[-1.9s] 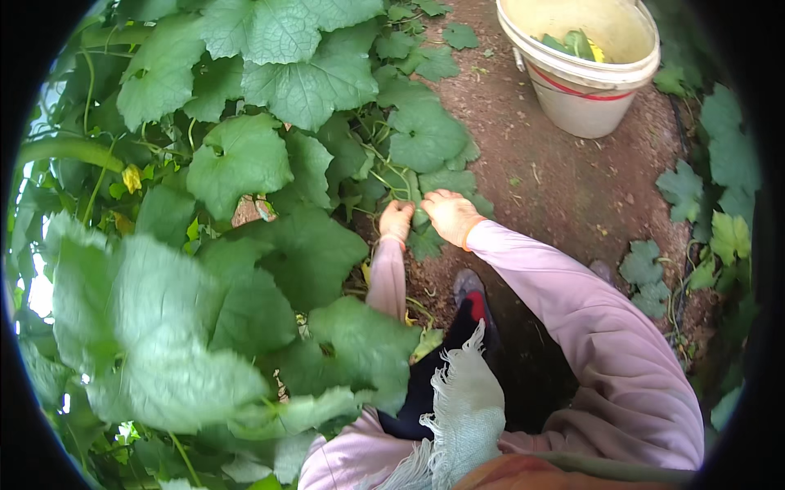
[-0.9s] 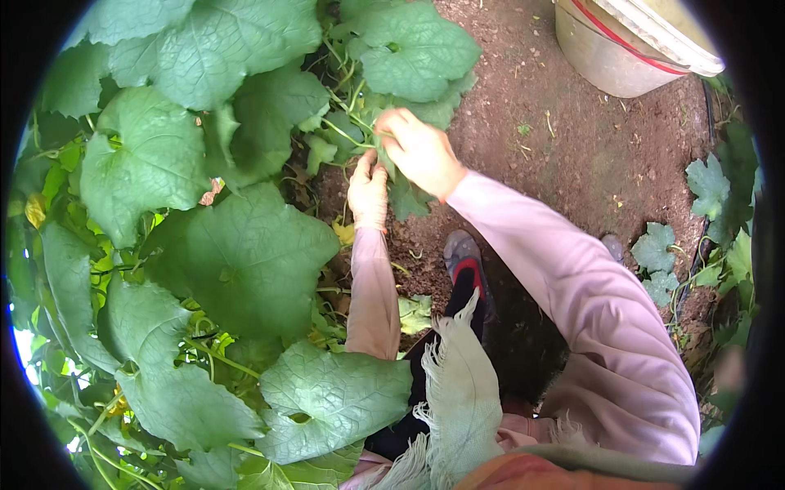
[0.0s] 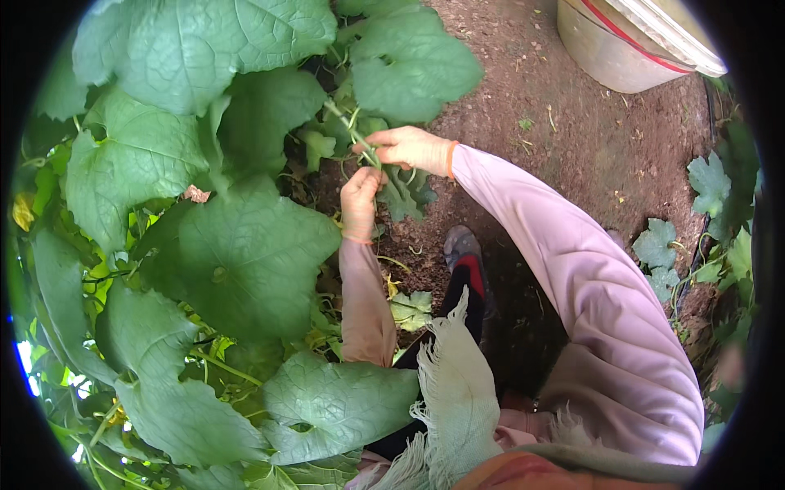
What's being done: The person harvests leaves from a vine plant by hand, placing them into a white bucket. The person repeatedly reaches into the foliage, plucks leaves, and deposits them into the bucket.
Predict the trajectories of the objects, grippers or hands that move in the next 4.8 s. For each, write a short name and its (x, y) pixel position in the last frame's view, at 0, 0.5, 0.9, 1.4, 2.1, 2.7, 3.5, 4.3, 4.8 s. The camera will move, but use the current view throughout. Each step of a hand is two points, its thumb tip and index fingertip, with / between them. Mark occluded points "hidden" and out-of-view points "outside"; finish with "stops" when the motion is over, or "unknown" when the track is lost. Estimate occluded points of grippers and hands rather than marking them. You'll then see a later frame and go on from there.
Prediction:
bunch of green and yellowish leaves: (417, 179) (447, 170) (438, 176) (477, 134) (434, 158) (449, 146) (465, 96) (477, 103) (451, 125)
left hand: (376, 173)/(383, 177) (378, 176)/(377, 174) (379, 165)/(371, 154) (314, 122)/(321, 118) (369, 168)/(365, 160) (350, 170)/(350, 166) (371, 144)/(372, 140) (345, 81)/(347, 80) (335, 153)/(327, 148)
right hand: (379, 158)/(360, 149) (403, 199)/(408, 195) (384, 122)/(374, 106) (435, 161)/(440, 158) (399, 198)/(402, 185) (383, 164)/(385, 154) (395, 112)/(392, 103) (420, 103)/(416, 91) (414, 87)/(426, 95)

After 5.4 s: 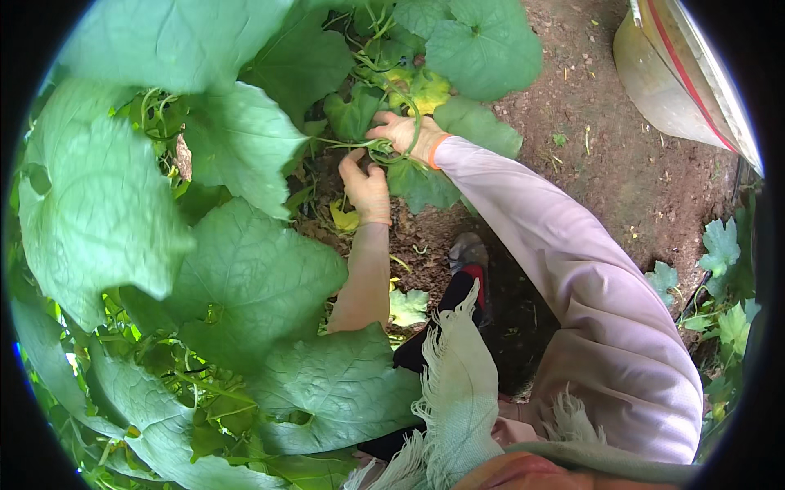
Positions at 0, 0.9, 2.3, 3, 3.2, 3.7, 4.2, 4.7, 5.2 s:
bunch of green and yellowish leaves: (460, 141) (425, 172) (514, 156) (494, 130) (502, 120) (501, 114) (449, 139) (453, 132) (464, 116)
left hand: (376, 160)/(365, 146) (376, 177)/(380, 158) (397, 99)/(406, 61) (389, 43)/(388, 34) (345, 54)/(349, 44) (332, 71)/(331, 64) (369, 71)/(372, 62) (353, 64)/(358, 53) (340, 81)/(341, 74)
right hand: (397, 143)/(374, 134) (380, 125)/(379, 120) (483, 137)/(483, 115) (456, 96)/(453, 88) (471, 75)/(471, 79) (498, 77)/(505, 76) (413, 90)/(425, 88) (422, 107)/(402, 89) (462, 74)/(464, 68)

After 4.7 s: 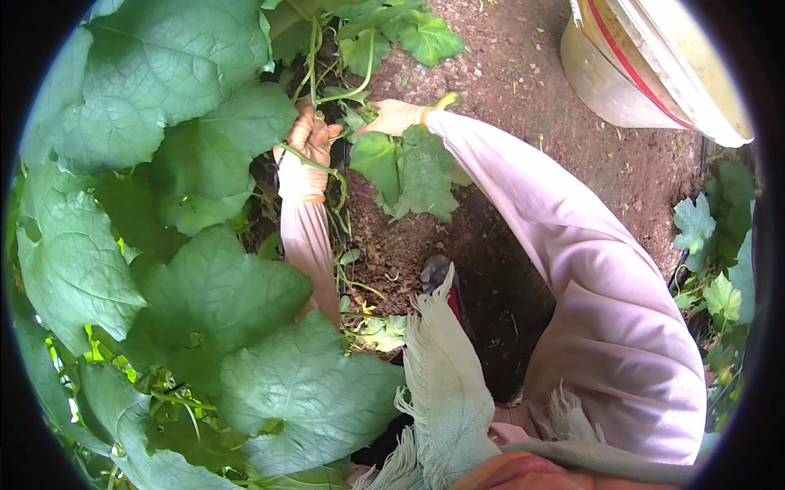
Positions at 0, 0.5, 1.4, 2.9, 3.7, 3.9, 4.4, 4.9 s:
white bucket with red stripe: (650, 64) (650, 64) (650, 64) (666, 18) hidden hidden hidden hidden
bunch of green and yellowish leaves: (407, 165) (417, 147) hidden (688, 47) hidden hidden hidden hidden
left hand: (303, 116)/(308, 103) (294, 132)/(295, 125) (315, 141)/(308, 136) (599, 1)/outside unknown
right hand: (375, 146)/(354, 130) (410, 107)/(412, 100) unknown

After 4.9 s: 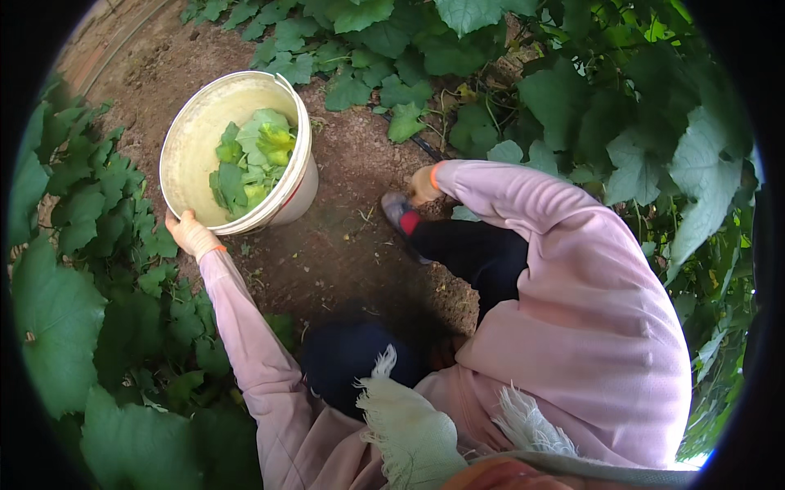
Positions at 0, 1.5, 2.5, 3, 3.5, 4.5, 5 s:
white bucket with red stripe: (239, 153) (254, 154) (259, 149) (261, 149) (248, 150) (261, 152) (261, 152)
bunch of green and yellowish leaves: (254, 157) (260, 154) (264, 148) (268, 148) (254, 157) (263, 142) (263, 142)
sprig with a green leaf and a wilted yellow leaf: hidden (428, 115) (405, 171) (410, 169) (264, 170) (249, 162) (249, 162)
left hand: (192, 209)/(174, 200) (179, 224)/(167, 225) (185, 217)/(172, 212) (189, 214)/(174, 206) (182, 213)/(171, 207) (143, 252)/(129, 245) (423, 138)/(409, 83)
right hand: (415, 201)/(417, 195) (447, 112)/(450, 102) (427, 147)/(424, 147) (439, 186)/(438, 185) (295, 110)/(286, 103) (459, 88)/(455, 89) (464, 148)/(456, 143)

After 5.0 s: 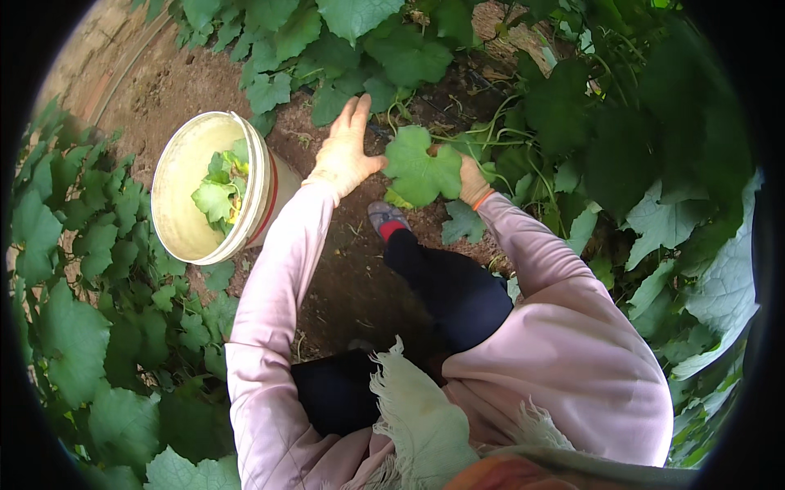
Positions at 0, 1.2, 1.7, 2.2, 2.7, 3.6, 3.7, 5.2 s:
lobed green leaf with stalk: (422, 165) (416, 203) (425, 155) (396, 163) (392, 168) (217, 204) (217, 204) hidden
small green leaf with stalk: hidden hidden hidden hidden hidden (451, 130) (448, 129) (133, 139)
left hand: (381, 157)/(359, 99) (375, 143)/(404, 158) (419, 211)/(405, 130) (388, 153)/(391, 151) (382, 157)/(392, 156) (292, 182)/(290, 172) (293, 201)/(292, 190) (333, 379)/(337, 371)
right hand: (440, 158)/(431, 153) (455, 180)/(445, 173) (451, 172)/(455, 175) (446, 180)/(447, 176) (443, 182)/(447, 179) (483, 158)/(483, 146) (473, 164)/(472, 153) (208, 177)/(196, 169)

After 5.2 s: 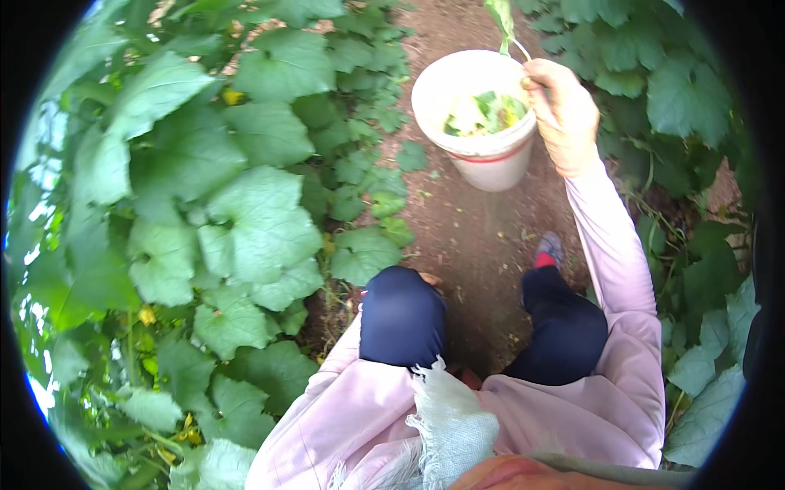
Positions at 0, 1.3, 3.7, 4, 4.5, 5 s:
white bucket with red stripe: (476, 116) (483, 103) (465, 99) stops
small green leaf with stalk: (502, 22) (467, 100) hidden hidden hidden hidden
left hand: (405, 296)/(412, 296) (289, 144)/(272, 144) (358, 163)/(356, 158) (375, 160)/(369, 158) (356, 163)/(359, 164) (359, 177)/(361, 178)
right hand: (529, 90)/(530, 79) (528, 102)/(524, 106) unknown

